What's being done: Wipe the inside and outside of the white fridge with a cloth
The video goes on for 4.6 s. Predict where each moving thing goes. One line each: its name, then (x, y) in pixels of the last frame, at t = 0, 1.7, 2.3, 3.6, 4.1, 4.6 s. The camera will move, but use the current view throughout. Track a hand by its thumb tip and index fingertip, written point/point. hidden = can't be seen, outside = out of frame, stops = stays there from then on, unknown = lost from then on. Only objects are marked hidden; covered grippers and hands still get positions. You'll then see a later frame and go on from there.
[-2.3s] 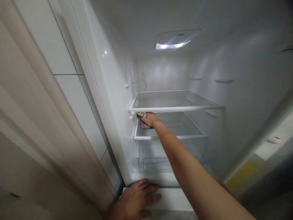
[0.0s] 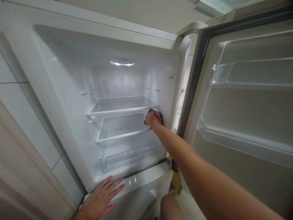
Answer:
patterned brown and beige cloth: (155, 117) (103, 120) (102, 135) hidden (104, 127) (140, 121)
left hand: (113, 200)/(125, 186) (116, 194)/(125, 185) (112, 205)/(125, 184) (115, 198)/(123, 186) (117, 208)/(124, 185) (112, 210)/(125, 185)
right hand: (144, 122)/(145, 121) (101, 117)/(100, 112) (106, 139)/(99, 135) unknown

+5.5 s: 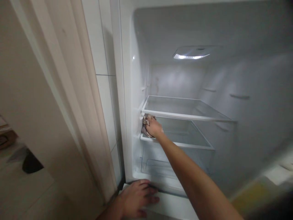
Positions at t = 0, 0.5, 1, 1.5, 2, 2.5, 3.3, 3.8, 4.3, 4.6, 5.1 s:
patterned brown and beige cloth: (148, 125) (170, 135) (158, 129) (148, 123) (171, 133) (206, 131) (197, 121) (192, 118) (157, 114) (153, 117) (152, 135)
left hand: outside/(159, 200) (143, 217)/(159, 200) outside/(160, 201) outside/(159, 200) (144, 215)/(160, 201) (144, 212)/(160, 201) (143, 218)/(159, 202) (144, 219)/(160, 202) (144, 218)/(161, 202) (143, 219)/(159, 201) (143, 213)/(159, 201)
right hand: (147, 124)/(146, 121) (171, 133)/(168, 131) unknown

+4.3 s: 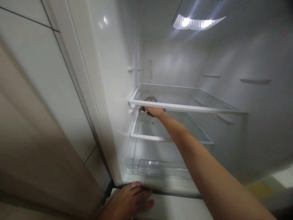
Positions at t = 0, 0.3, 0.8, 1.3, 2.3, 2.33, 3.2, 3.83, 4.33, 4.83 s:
patterned brown and beige cloth: (151, 106) (146, 109) (144, 131) (201, 129) (171, 113) (166, 113) (190, 127) (160, 119) (142, 114) (140, 135)
left hand: outside/(155, 203) outside/(154, 202) (136, 217)/(153, 202) (136, 213)/(155, 204) outside/(154, 203) outside/(154, 203) (136, 216)/(155, 203) (141, 209)/(155, 205) outside/(154, 203) outside/(153, 200)
right hand: (148, 108)/(144, 106) (139, 112)/(137, 110) (143, 135)/(137, 131) (194, 122)/(192, 121) (167, 111)/(167, 110) (164, 111)/(163, 110) (190, 125)/(191, 119) unknown

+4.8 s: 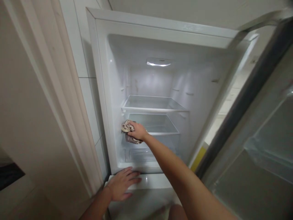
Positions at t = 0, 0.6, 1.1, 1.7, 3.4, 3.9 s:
patterned brown and beige cloth: (130, 131) (168, 125) (161, 116) (133, 118) (148, 114) (132, 119)
right hand: (128, 133)/(127, 125) (168, 123)/(168, 120) (157, 111)/(160, 113) (130, 115)/(131, 114) (143, 109)/(146, 110) (129, 118)/(129, 115)

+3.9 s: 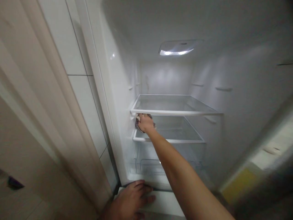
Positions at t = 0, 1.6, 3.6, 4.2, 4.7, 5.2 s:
patterned brown and beige cloth: (143, 122) (151, 114) (147, 116) (137, 126) (143, 108) (142, 126)
left hand: outside/(156, 197) (148, 206)/(155, 198) (147, 206)/(156, 198) (147, 200)/(155, 197) (149, 198)/(155, 194) (146, 205)/(156, 196)
right hand: (139, 121)/(140, 118) (144, 112)/(144, 109) (145, 114)/(145, 111) (141, 119)/(141, 115) (140, 103)/(139, 101) (137, 123)/(139, 122)

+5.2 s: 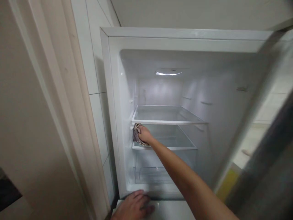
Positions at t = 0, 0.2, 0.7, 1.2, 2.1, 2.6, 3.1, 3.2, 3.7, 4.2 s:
patterned brown and beige cloth: (140, 134) (141, 139) (195, 140) (189, 132) (175, 122) (142, 122) (141, 135) (141, 138) (179, 135) (166, 124)
left hand: (144, 216)/(154, 205) outside/(154, 207) outside/(154, 207) outside/(154, 208) (144, 219)/(154, 209) (145, 218)/(154, 210) outside/(154, 207) outside/(153, 207) outside/(155, 207) (146, 217)/(154, 209)
right hand: (135, 132)/(136, 130) (141, 141)/(140, 137) (178, 141)/(183, 137) (181, 136)/(181, 136) (172, 123)/(170, 122) (141, 126)/(138, 121) (138, 141)/(134, 136) (139, 143)/(135, 138) (177, 132)/(176, 130) (162, 121)/(163, 120)

